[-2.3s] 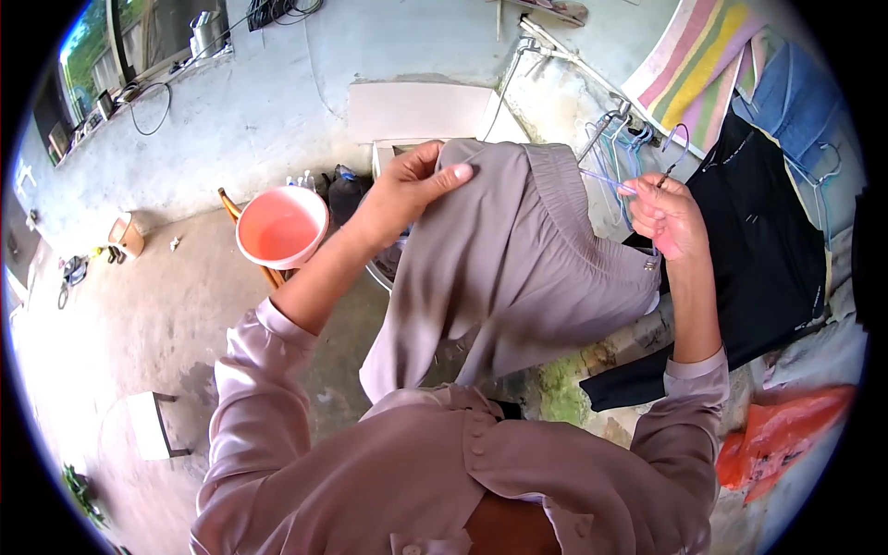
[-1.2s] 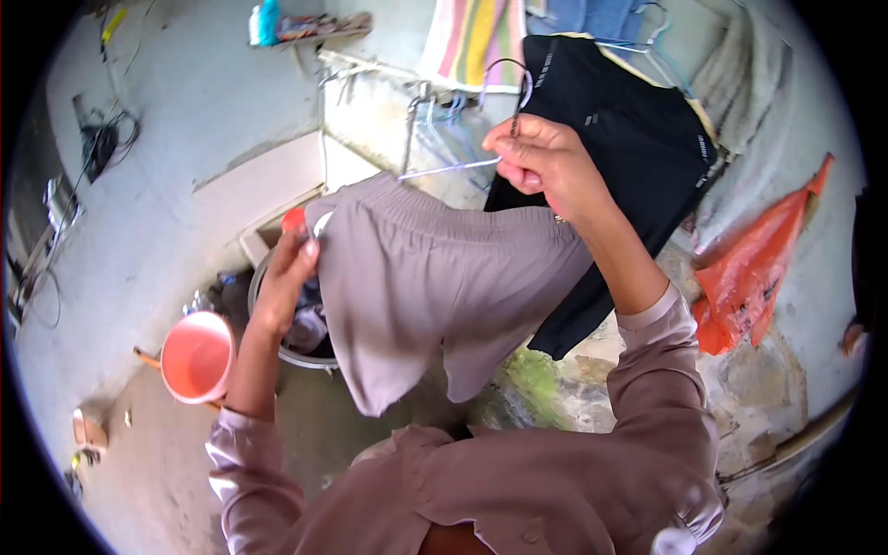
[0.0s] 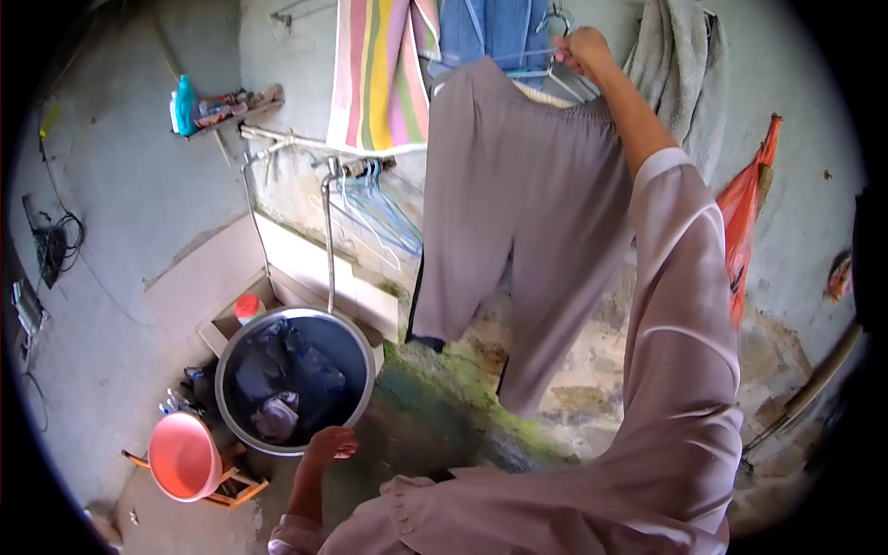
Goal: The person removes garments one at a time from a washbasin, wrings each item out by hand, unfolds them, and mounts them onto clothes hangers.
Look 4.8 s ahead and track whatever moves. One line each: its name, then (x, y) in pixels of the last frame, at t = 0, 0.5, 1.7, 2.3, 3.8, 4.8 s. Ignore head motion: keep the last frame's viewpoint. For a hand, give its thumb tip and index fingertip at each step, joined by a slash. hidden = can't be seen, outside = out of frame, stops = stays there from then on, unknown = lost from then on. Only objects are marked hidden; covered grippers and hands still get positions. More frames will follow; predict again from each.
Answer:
grey-mauve trousers: (524, 208) (526, 217) (497, 250) stops
navy underwear with white lettering: hidden hidden hidden (316, 377) (276, 374) (270, 355)
left hand: (350, 432)/(353, 432) (354, 461)/(356, 462) (326, 515)/(331, 518) (306, 438)/(314, 443) (259, 364)/(276, 359) (267, 347)/(275, 346)
right hand: (552, 34)/(559, 49) (567, 53)/(572, 50) (342, 409)/(340, 401) (314, 364)/(316, 364) (264, 353)/(266, 361) (255, 338)/(256, 345)

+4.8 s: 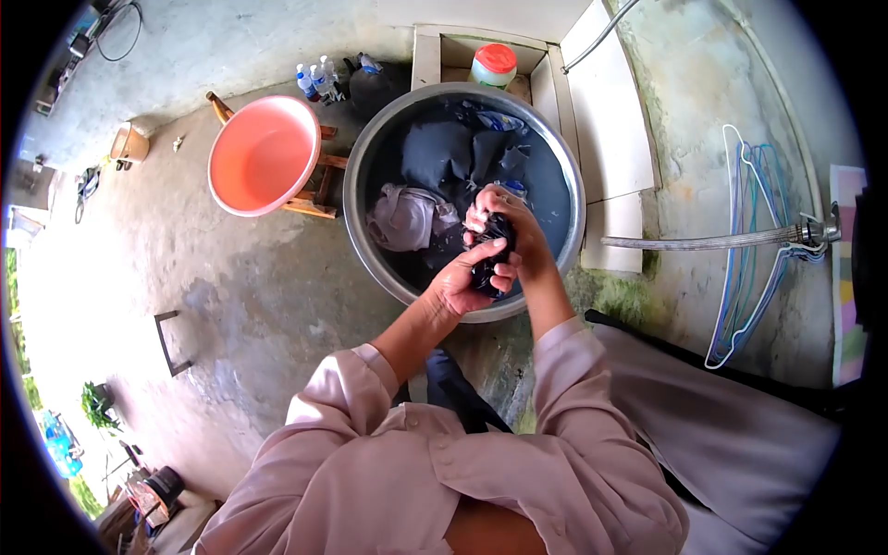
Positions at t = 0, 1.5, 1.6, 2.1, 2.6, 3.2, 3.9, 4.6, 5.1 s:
navy underwear with white lettering: (491, 253) (453, 240) (449, 240) (484, 296) (434, 283) (440, 220) (387, 252) (243, 304) (263, 397)
left hand: (501, 243)/(512, 246) (472, 258)/(473, 249) (472, 259)/(476, 245) (461, 280)/(502, 314) (421, 313)/(438, 326) (454, 239)/(437, 220) (382, 267)/(367, 266) (203, 317)/(228, 307) (181, 365)/(182, 355)
right hand: (497, 197)/(487, 204) (436, 195)/(450, 211) (430, 200)/(446, 215) (512, 233)/(461, 266) (441, 196)/(424, 211) (397, 157)/(407, 176) (377, 199)/(388, 200) (271, 270)/(271, 254) (485, 388)/(469, 377)

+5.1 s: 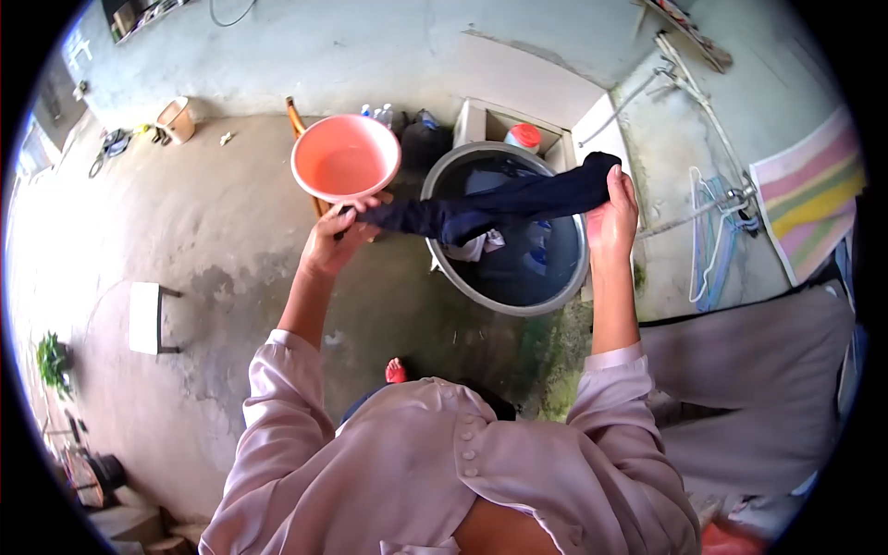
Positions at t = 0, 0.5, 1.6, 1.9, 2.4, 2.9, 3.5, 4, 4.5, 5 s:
navy underwear with white lettering: (486, 208) (609, 264) (668, 351) (688, 358) (684, 367) (680, 378) (646, 397) (654, 370) (648, 380) (693, 365)
left hand: (354, 214)/(364, 204) (553, 301)/(527, 282) (682, 284)/(686, 295) (721, 303)/(726, 314) (696, 331)/(694, 329) (689, 330)/(693, 328) (644, 308)/(651, 302) (695, 305)/(703, 308) (720, 333)/(717, 325) (650, 355)/(654, 345)
right hand: (617, 167)/(609, 170) (674, 251)/(672, 237) (697, 370)/(700, 355) (647, 359)/(629, 356) (707, 389)/(693, 366) (647, 440)/(660, 428) (687, 433)/(693, 429) (668, 428)/(675, 412) (704, 345)/(708, 344) (758, 346)/(765, 335)

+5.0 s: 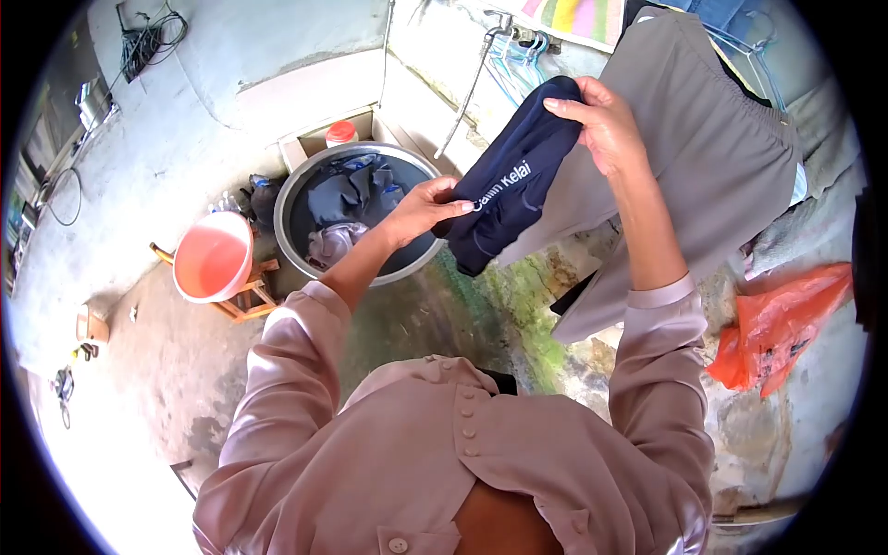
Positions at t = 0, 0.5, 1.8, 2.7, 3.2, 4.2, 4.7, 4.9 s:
navy underwear with white lettering: (511, 178) (487, 202) (372, 224) (381, 241) (373, 230) (352, 199) (357, 218) (363, 209)
purple wire hanger: hidden hidden hidden (532, 77) (531, 104) (459, 145) (415, 188) (425, 175)
left hand: (469, 205)/(472, 195) (402, 141)/(401, 137) (378, 185)/(379, 182) (357, 211)/(352, 209) (363, 198)/(361, 198) (368, 151)/(374, 145) (307, 131)/(309, 130) (312, 143)/(312, 142)
right hand: (549, 105)/(555, 92) (551, 185)/(554, 186) (536, 120)/(539, 118) (544, 74)/(547, 74) (544, 160)/(548, 163) (515, 194)/(491, 170) (455, 211)/(443, 197) (468, 190)/(453, 179)

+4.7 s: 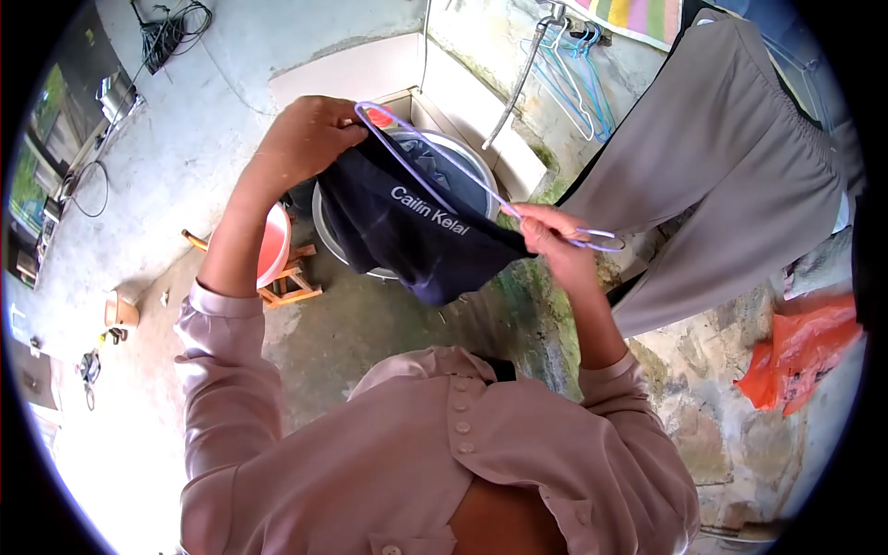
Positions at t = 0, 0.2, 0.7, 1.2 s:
navy underwear with white lettering: (416, 229) (422, 218) (473, 221) (618, 232)
purple wire hanger: (479, 197) (492, 185) (496, 189) (666, 161)
left hand: (357, 131)/(358, 129) (361, 142)/(360, 140) (387, 133)/(386, 137) (506, 125)/(510, 84)
right hand: (522, 225)/(509, 208) (538, 205)/(521, 191) (529, 203)/(520, 197) (684, 155)/(684, 150)

